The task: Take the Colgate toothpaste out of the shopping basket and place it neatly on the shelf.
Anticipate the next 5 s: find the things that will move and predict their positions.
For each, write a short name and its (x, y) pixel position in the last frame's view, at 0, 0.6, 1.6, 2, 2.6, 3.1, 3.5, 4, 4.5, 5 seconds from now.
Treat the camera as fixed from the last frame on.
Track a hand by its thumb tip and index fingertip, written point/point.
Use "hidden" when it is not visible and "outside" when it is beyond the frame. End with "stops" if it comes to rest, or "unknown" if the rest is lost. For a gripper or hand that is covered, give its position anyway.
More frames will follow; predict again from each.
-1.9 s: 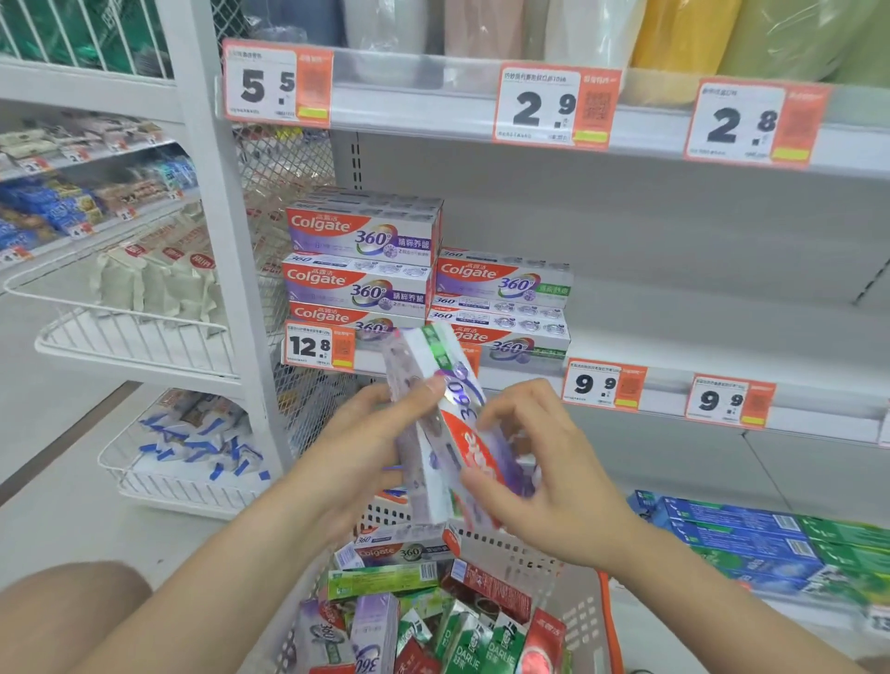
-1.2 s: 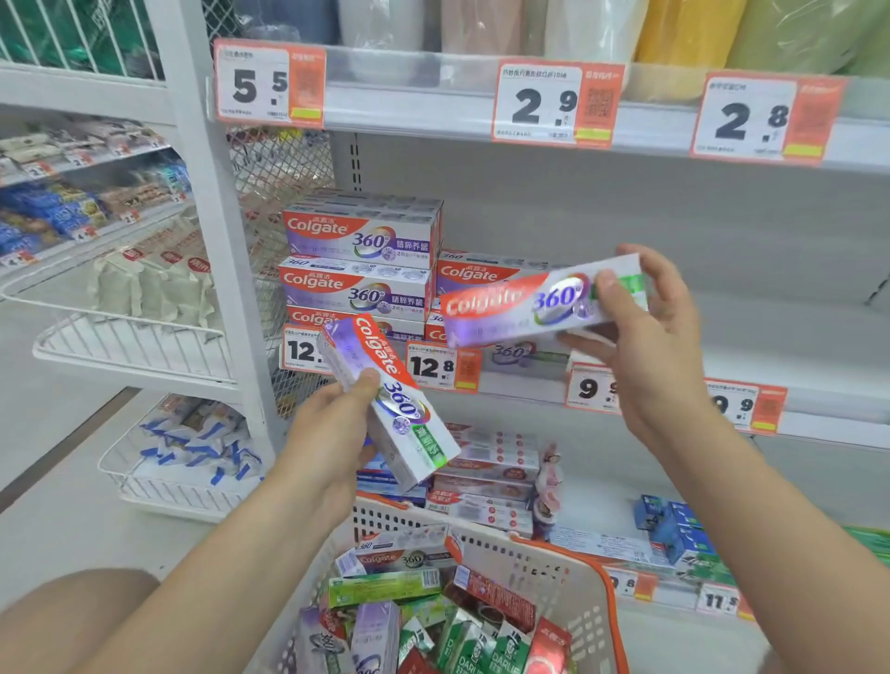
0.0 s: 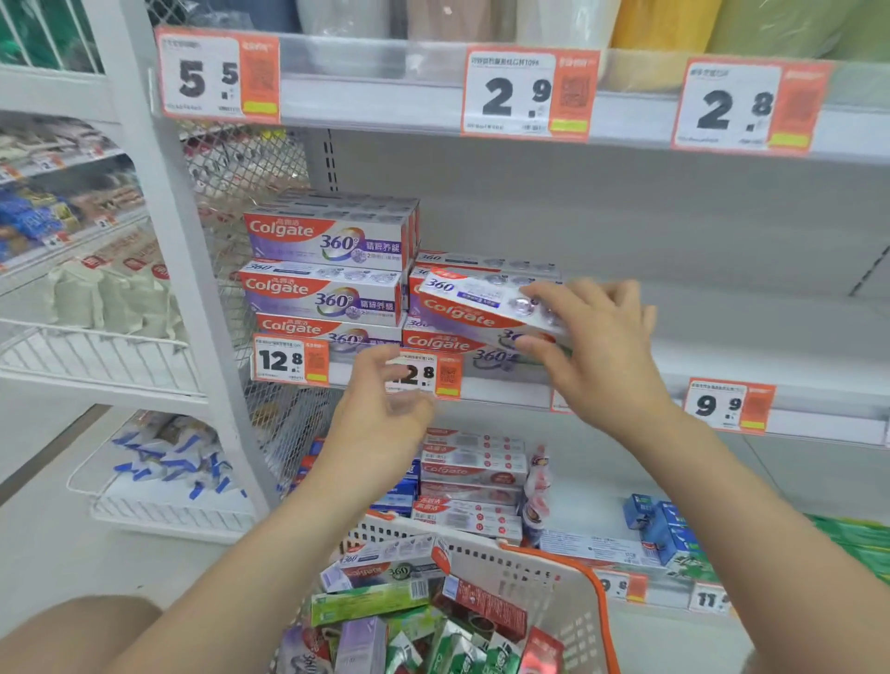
Colgate 360 toothpaste box with green label: (360, 649) (360, 649) (360, 649) (360, 649) (360, 649) (360, 649) (360, 649) (360, 649) outside (315, 601)
left hand: (427, 392)/(403, 344) (429, 374)/(416, 295) (436, 373)/(403, 308) (387, 344)/(362, 295) (298, 322)/(252, 285) (298, 317)/(269, 285) (345, 396)/(354, 386) outside/(339, 632) outside/(331, 673) (367, 608)/(375, 575)
right hand: (520, 335)/(527, 294) (495, 325)/(560, 265) (529, 342)/(553, 312) (519, 314)/(586, 263) (406, 319)/(395, 275) (411, 319)/(399, 277) (395, 416)/(399, 420) (497, 637)/(487, 643) (455, 661)/(446, 662) (367, 653)/(370, 574)

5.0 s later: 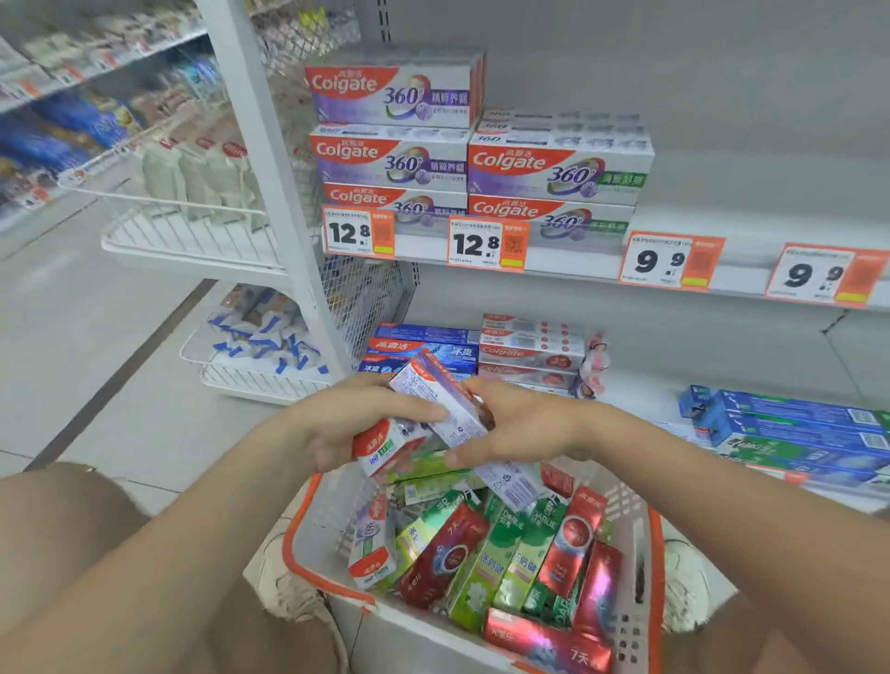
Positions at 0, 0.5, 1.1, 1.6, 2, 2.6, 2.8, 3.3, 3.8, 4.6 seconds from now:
Colgate 360 toothpaste box with green label: (466, 428) (530, 303) (532, 287) (542, 302) (558, 295) (550, 297) (556, 295) (567, 293) (569, 271) (552, 81)
Colgate 360 toothpaste box with green label: (394, 439) (424, 333) (432, 302) (429, 294) (438, 261) (427, 269) (438, 261) (454, 256) (457, 292) (486, 244)
left hand: (443, 432)/(446, 414) (397, 316)/(412, 322) (417, 285)/(435, 283) (414, 345)/(400, 281) (411, 338)/(383, 286) (361, 315)/(392, 263) (381, 273)/(393, 255) (391, 271)/(412, 244) (451, 350)/(463, 309) (492, 295)/(490, 282)
right hand: (443, 465)/(442, 415) (498, 305)/(534, 279) (516, 255)/(535, 239) (521, 267)/(526, 254) (567, 254)/(531, 273) (572, 248)/(532, 258) (583, 247)/(544, 253) (588, 243)/(553, 261) (567, 215)/(554, 236) (559, 70)/(557, 49)

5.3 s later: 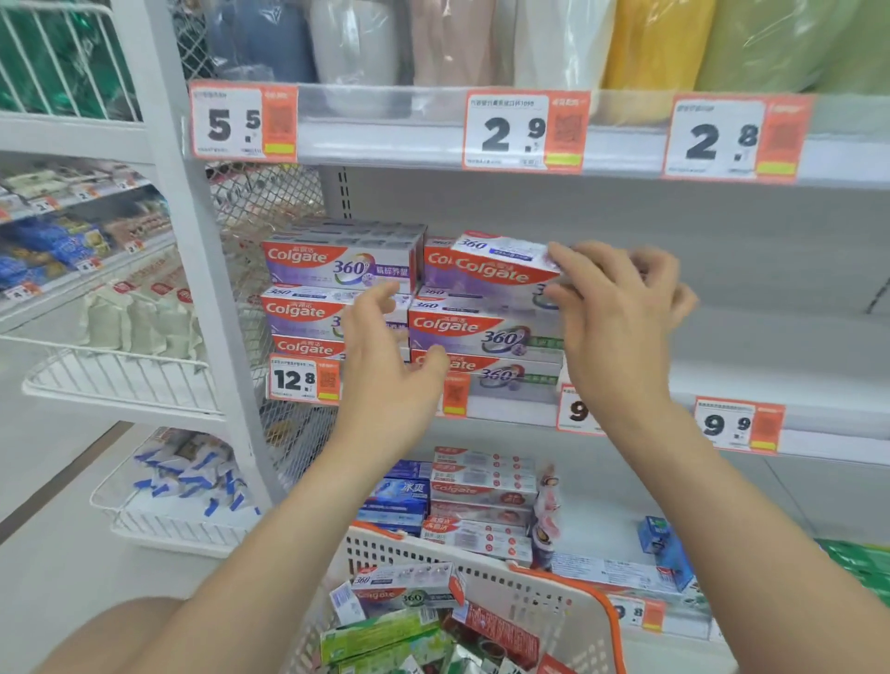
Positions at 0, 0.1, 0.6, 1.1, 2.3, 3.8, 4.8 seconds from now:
Colgate 360 toothpaste box with green label: (512, 271) (503, 271) (492, 279) (497, 280) hidden (491, 271) (491, 271)
Colgate 360 toothpaste box with purple label: hidden hidden hidden hidden outside (355, 401) (312, 270)
Colgate 360 toothpaste box with green label: (405, 588) (405, 588) (405, 588) (405, 588) (405, 588) (355, 511) (345, 417)
left hand: (436, 347)/(399, 284) (441, 362)/(422, 294) (445, 330)/(441, 253) (460, 329)/(466, 260) outside (334, 458)/(302, 415) (323, 348)/(257, 274)
right hand: (563, 282)/(556, 253) (547, 277)/(537, 257) (535, 293)/(578, 273) (564, 306)/(571, 280) (460, 622)/(442, 570) (409, 360)/(417, 336) (381, 281)/(392, 256)

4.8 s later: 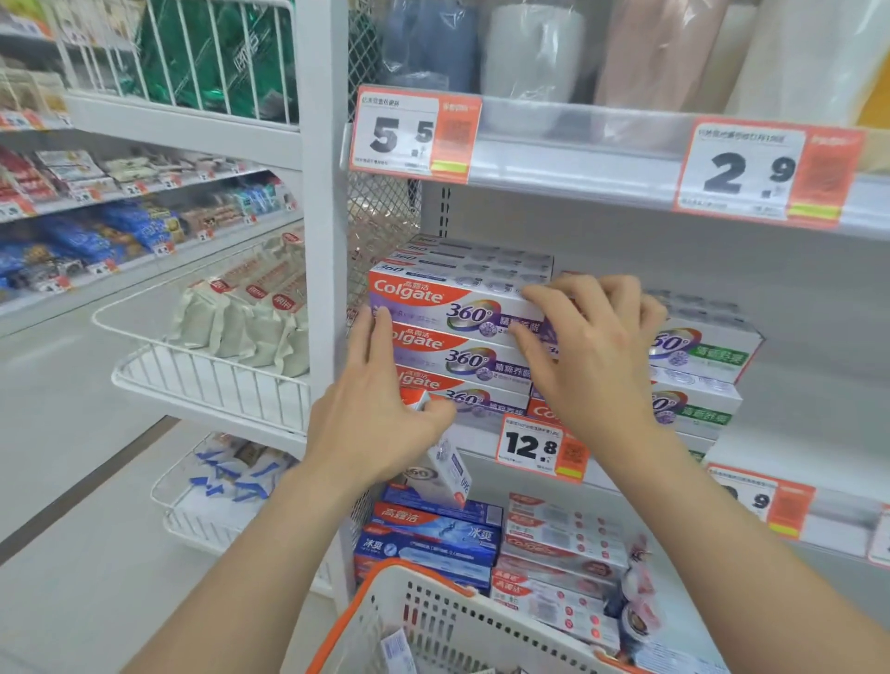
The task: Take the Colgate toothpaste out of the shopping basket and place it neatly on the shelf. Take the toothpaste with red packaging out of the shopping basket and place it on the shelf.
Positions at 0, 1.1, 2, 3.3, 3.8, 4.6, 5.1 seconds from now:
Colgate 360 toothpaste box with purple label: (466, 306) (430, 306) stops
Colgate 360 toothpaste box with green label: (435, 456) (561, 497) (615, 470) (641, 343) (643, 346) (651, 353) (651, 353)
left hand: (449, 390)/(384, 297) (568, 481)/(548, 455) (644, 491)/(604, 442) (582, 332)/(572, 294) (589, 355)/(570, 279) outside/(419, 670) outside
right hand: (522, 320)/(536, 293) (646, 579)/(630, 467) (686, 503)/(692, 428) (730, 366)/(745, 329) (717, 385)/(758, 339) outside outside/(536, 657)

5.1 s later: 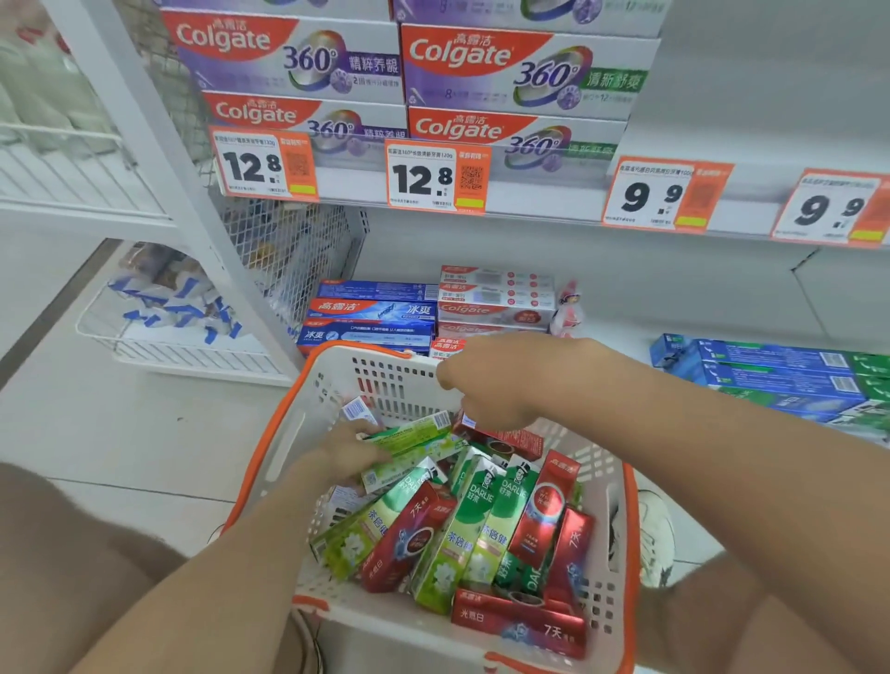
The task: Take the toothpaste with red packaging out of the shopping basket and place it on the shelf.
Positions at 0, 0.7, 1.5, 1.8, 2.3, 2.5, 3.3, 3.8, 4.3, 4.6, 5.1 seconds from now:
red toothpaste box: (407, 536) (407, 536) (490, 458) (544, 464) (591, 490) (627, 465) (760, 339) outside (757, 40) (681, 61) (702, 50)
white shopping basket with orange rim: (445, 514) (445, 514) (445, 514) (499, 506) (558, 527) (594, 524) (664, 511) stops
left hand: (385, 462)/(381, 435) (440, 462)/(413, 436) (528, 420)/(514, 402) (586, 426)/(564, 411) (628, 452)/(609, 433) (658, 420)/(632, 405) (767, 220)/(738, 271) (733, 155)/(761, 158) (652, 126)/outside (647, 107)/outside (642, 89)/outside
right hand: (472, 391)/(448, 379) (530, 433)/(512, 429) (618, 454)/(627, 460) (694, 518)/(656, 508) (759, 593)/(734, 564) (780, 603)/(763, 574) (766, 392)/(794, 290) outside (760, 28)/outside (673, 97)/(694, 11) outside

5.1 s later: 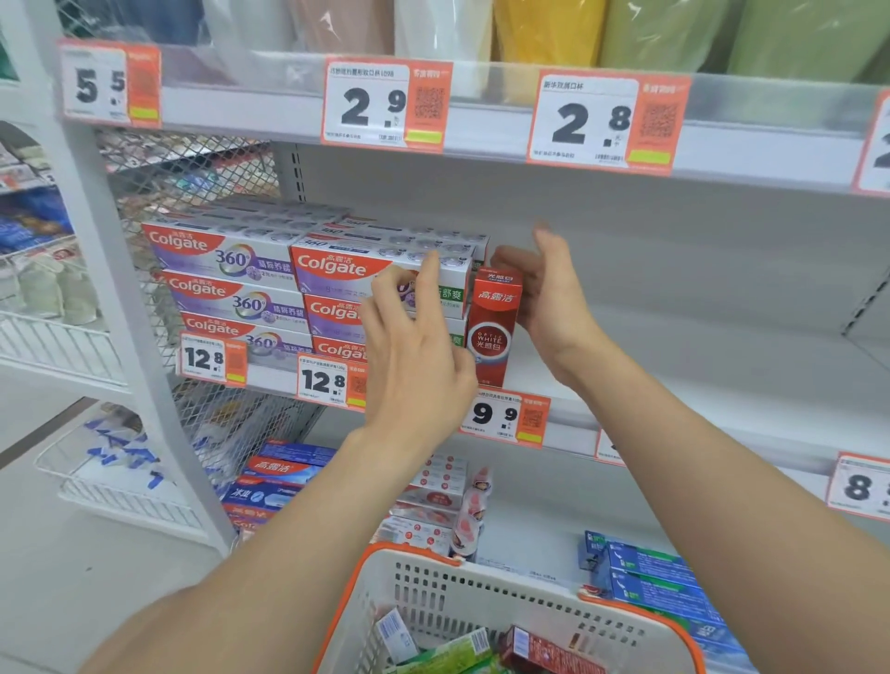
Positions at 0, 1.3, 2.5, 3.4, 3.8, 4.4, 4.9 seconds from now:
red toothpaste box: outside outside outside (584, 647) (581, 377) (517, 309) (506, 265)
red toothpaste box: outside outside outside outside (646, 412) (550, 322) (569, 325)
red toothpaste box: hidden hidden outside outside outside (507, 524) (545, 575)
left hand: (446, 351)/(428, 263) (479, 456)/(486, 437) outside (517, 568)/(485, 591) (498, 457)/(479, 468) (502, 448)/(467, 455) (508, 459)/(474, 468)
right hand: (530, 228)/(486, 256) (520, 455)/(513, 439) outside (597, 627)/(597, 579) (612, 354)/(614, 307) (525, 268)/(523, 251) (552, 321)/(593, 276)

